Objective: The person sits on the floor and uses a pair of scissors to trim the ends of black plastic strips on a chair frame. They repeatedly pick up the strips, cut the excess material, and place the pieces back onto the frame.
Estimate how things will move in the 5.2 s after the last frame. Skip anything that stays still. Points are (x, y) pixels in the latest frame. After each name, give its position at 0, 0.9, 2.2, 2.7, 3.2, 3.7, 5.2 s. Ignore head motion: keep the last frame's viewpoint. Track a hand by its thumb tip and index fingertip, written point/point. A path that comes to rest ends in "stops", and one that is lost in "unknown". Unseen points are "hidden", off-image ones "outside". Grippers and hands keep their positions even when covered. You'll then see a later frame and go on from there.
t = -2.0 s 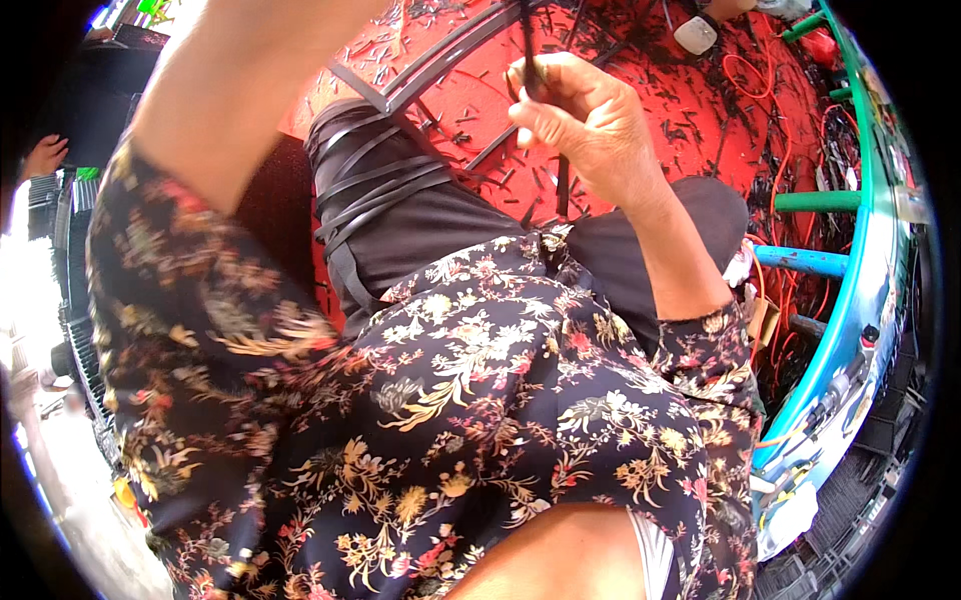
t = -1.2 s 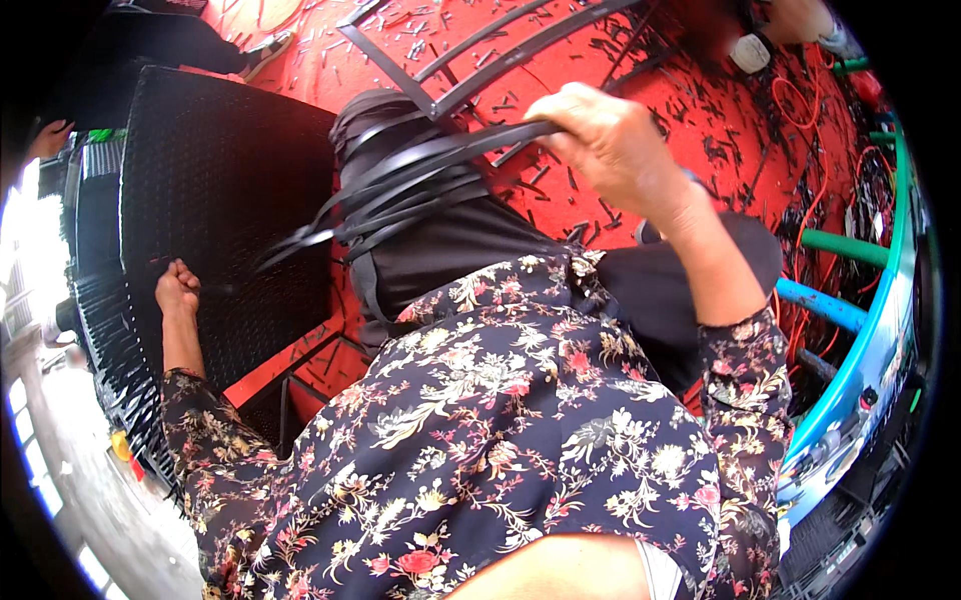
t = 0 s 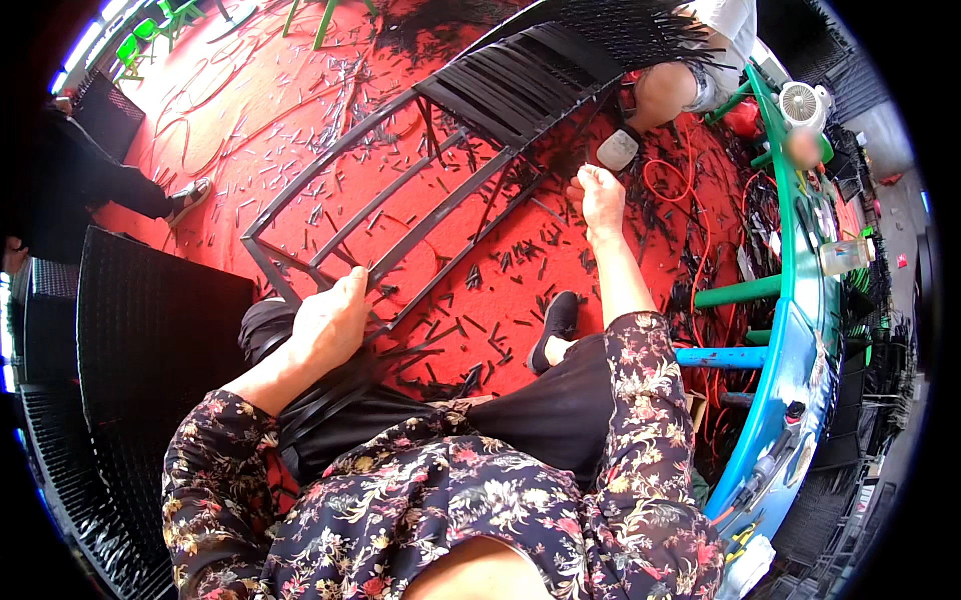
black metal chair frame: (447, 150) (451, 209) (452, 234) (469, 239) (471, 207) (459, 221) (454, 200)
long black plastic strip: hidden hidden hidden (593, 273) (552, 251) hidden (687, 335)
left hand: (367, 314)/(360, 272) (333, 342)/(332, 321) (375, 358)/(378, 336) (374, 351)/(375, 324) (351, 289)/(346, 263) (439, 117)/(436, 141) (638, 361)/(663, 339)
right hand: (581, 169)/(579, 166) (580, 158)/(596, 141) (589, 133)/(584, 140) (608, 257)/(600, 256) (567, 262)/(569, 239) (520, 255)/(512, 237) (536, 266)/(534, 260)

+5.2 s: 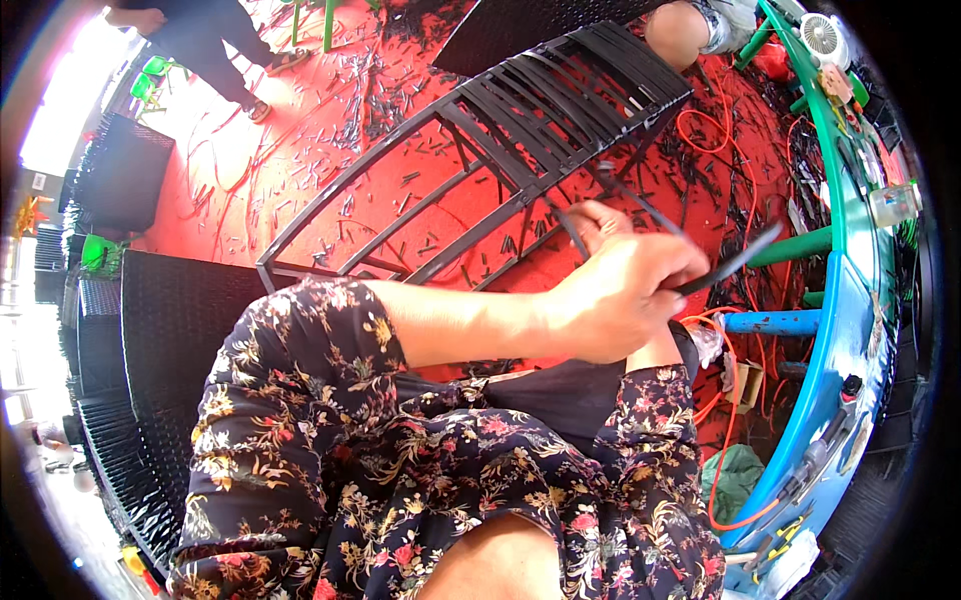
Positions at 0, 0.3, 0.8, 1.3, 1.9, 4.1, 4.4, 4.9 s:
long black plastic strip: (721, 270) (600, 234) (503, 240) (595, 244) (514, 270) (527, 128) (514, 130) (560, 263)
left hand: (664, 293)/(687, 269) (550, 278)/(562, 262) (495, 297)/(501, 290) (581, 220)/(601, 214) (525, 174)/(551, 151) (468, 140)/(475, 144) (469, 158)/(473, 165) (420, 101)/(423, 90)
right hand: (571, 213)/(569, 207) (645, 247)/(622, 192) (741, 210)/(725, 198) (576, 312)/(563, 304) (536, 327)/(532, 319) (681, 180)/(679, 179) (593, 169)/(607, 152) (582, 229)/(587, 219)

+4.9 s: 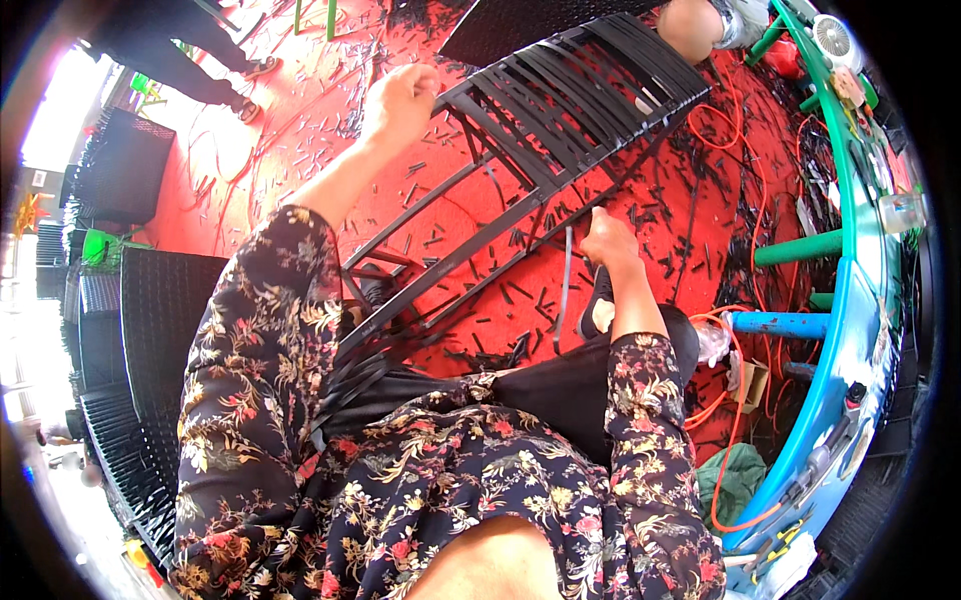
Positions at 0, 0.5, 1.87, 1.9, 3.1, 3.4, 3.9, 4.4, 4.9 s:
black metal chair frame: (493, 162) (493, 162) (493, 162) (493, 162) (493, 162) (493, 162) (479, 154) (509, 162) (511, 147)
long black plastic strip: (568, 262) (503, 161) (560, 215) (555, 216) (274, 243) (562, 100) (572, 87) (617, 125) (547, 245)
left hand: (429, 91)/(433, 80) (451, 87)/(458, 83) (476, 448)/(530, 422) (463, 447)/(518, 419) (161, 302)/(159, 295) (243, 318)/(235, 273) (503, 208)/(502, 176) (514, 200)/(520, 169) (515, 182)/(517, 166)
right hand: (591, 229)/(596, 219) (565, 220)/(577, 201) (589, 184)/(582, 178) (586, 182)/(578, 177) (530, 164)/(535, 138) (589, 118)/(578, 120) (586, 122)/(578, 129) (628, 166)/(619, 170) (613, 319)/(614, 318)

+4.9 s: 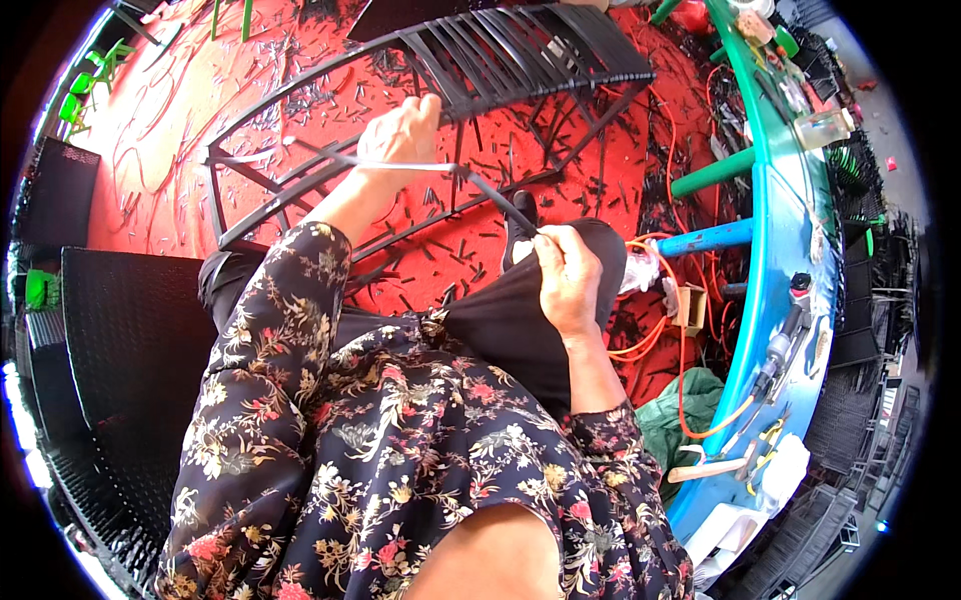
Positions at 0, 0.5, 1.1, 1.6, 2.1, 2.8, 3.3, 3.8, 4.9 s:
black metal chair frame: (420, 97) (447, 104) stops
long black plastic strip: (466, 175) (438, 145) (369, 104) (411, 144) (469, 163) (506, 229) (480, 218) (431, 213) (325, 163)
yellow-handled cutters: (758, 471) (758, 471) (758, 471) (758, 471) (758, 471) (758, 471) (758, 471) (761, 448) (540, 144)
left hand: (426, 128)/(427, 113) (462, 143)/(469, 133) (427, 111)/(443, 118) (397, 91)/(425, 102) (387, 120)/(404, 137) (492, 232)/(500, 233) (466, 217)/(473, 218) (417, 210)/(424, 213) (425, 183)/(419, 182)
right hand: (542, 236)/(543, 236) (469, 187)/(464, 180) (476, 191)/(477, 171) (455, 205)/(449, 194) (502, 189)/(497, 181) (700, 279)/(705, 269) (753, 409)/(761, 413) (747, 458)/(748, 462) (594, 125)/(587, 121)

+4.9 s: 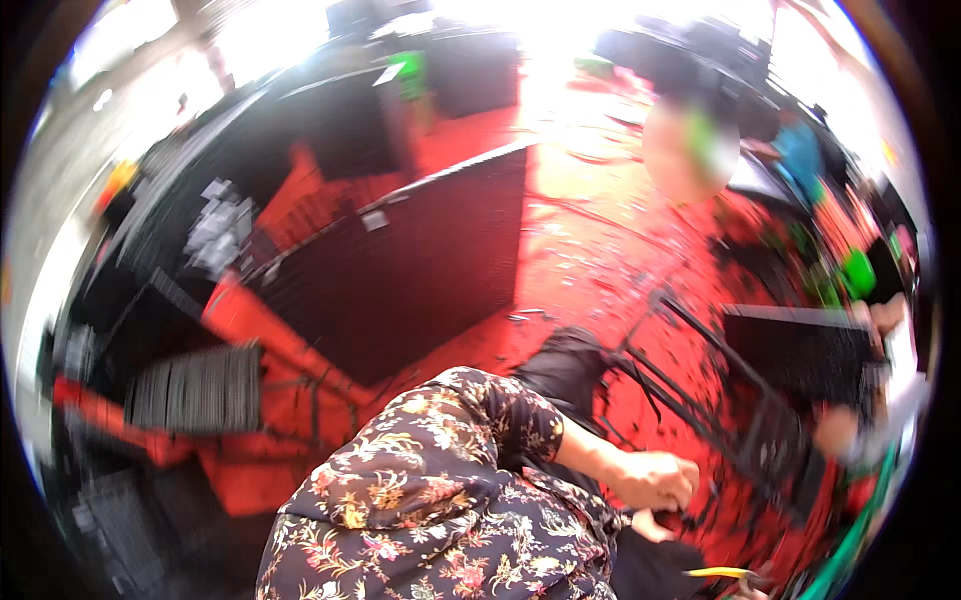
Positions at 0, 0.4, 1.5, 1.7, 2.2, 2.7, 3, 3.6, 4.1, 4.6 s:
long black plastic strip: (653, 418) (657, 385) (640, 338) (643, 339) (651, 339) (658, 340) (675, 360) (657, 346) (515, 175) hidden
yellow-handled cutters: (724, 573) (677, 387) (651, 351) (626, 339) (644, 348) (675, 371) (695, 383) (747, 443) (724, 425) (718, 412)
left hand: (672, 515)/(670, 510) (658, 413)/(656, 412) (634, 353)/(634, 347) (611, 327)/(612, 321) (627, 310)/(626, 309) (655, 347)/(659, 349) (669, 363)/(673, 365) (652, 349)/(656, 349) (497, 175)/(493, 174) (405, 95)/(408, 88)
right hand: (740, 576)/(741, 570) (687, 383)/(675, 377) (648, 371)/(631, 351) (627, 356)/(611, 339) (643, 366)/(631, 348) (660, 406)/(678, 374) (667, 414)/(695, 385) (733, 469)/(726, 458) (710, 446)/(709, 438) (705, 430)/(703, 426)

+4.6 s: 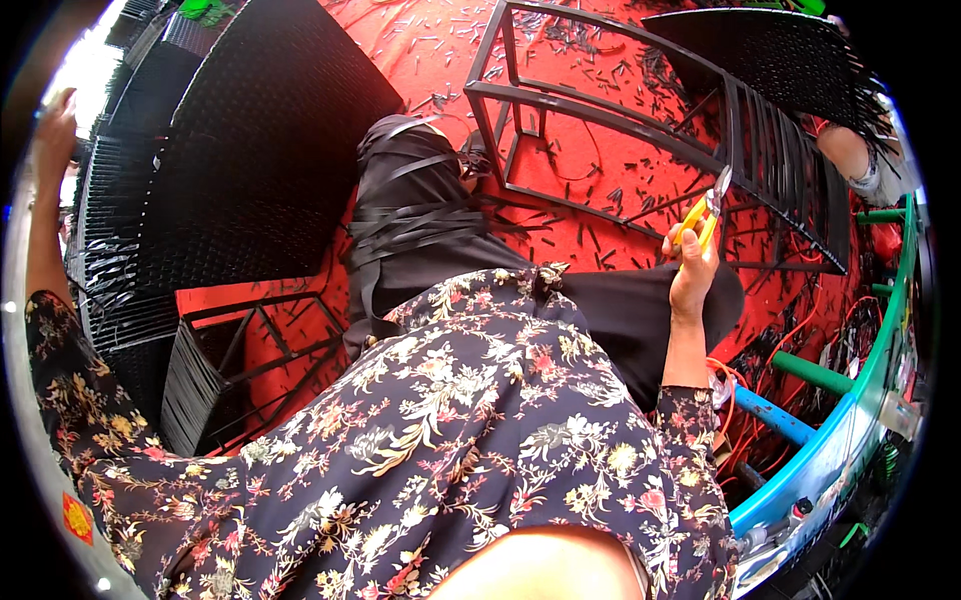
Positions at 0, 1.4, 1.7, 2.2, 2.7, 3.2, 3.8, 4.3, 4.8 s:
black metal chair frame: (683, 135) (691, 121) (692, 126) (626, 116) (601, 99) (591, 99) (585, 97) (596, 104) (605, 112)
yellow-handled cutters: (704, 214) (825, 420) (810, 399) (732, 587) (708, 569) hidden hidden hidden hidden
flat metal blade tool: hidden hidden hidden hidden hidden hidden hidden (792, 198) (772, 171)
left hand: (75, 104)/(77, 92) (641, 142)/(640, 105) (622, 144)/(617, 124) (526, 85)/(531, 76) (484, 80)/(486, 70) (473, 89)/(479, 76) (463, 93)/(474, 81) stops
right hand: (689, 227)/(684, 217) (825, 432)/(815, 415) (808, 408)/(797, 396) (736, 573)/(718, 593) (723, 565)/(715, 582) (703, 565)/(700, 570) (780, 490)/(779, 484) (794, 220)/(797, 195) (784, 188)/(779, 176)

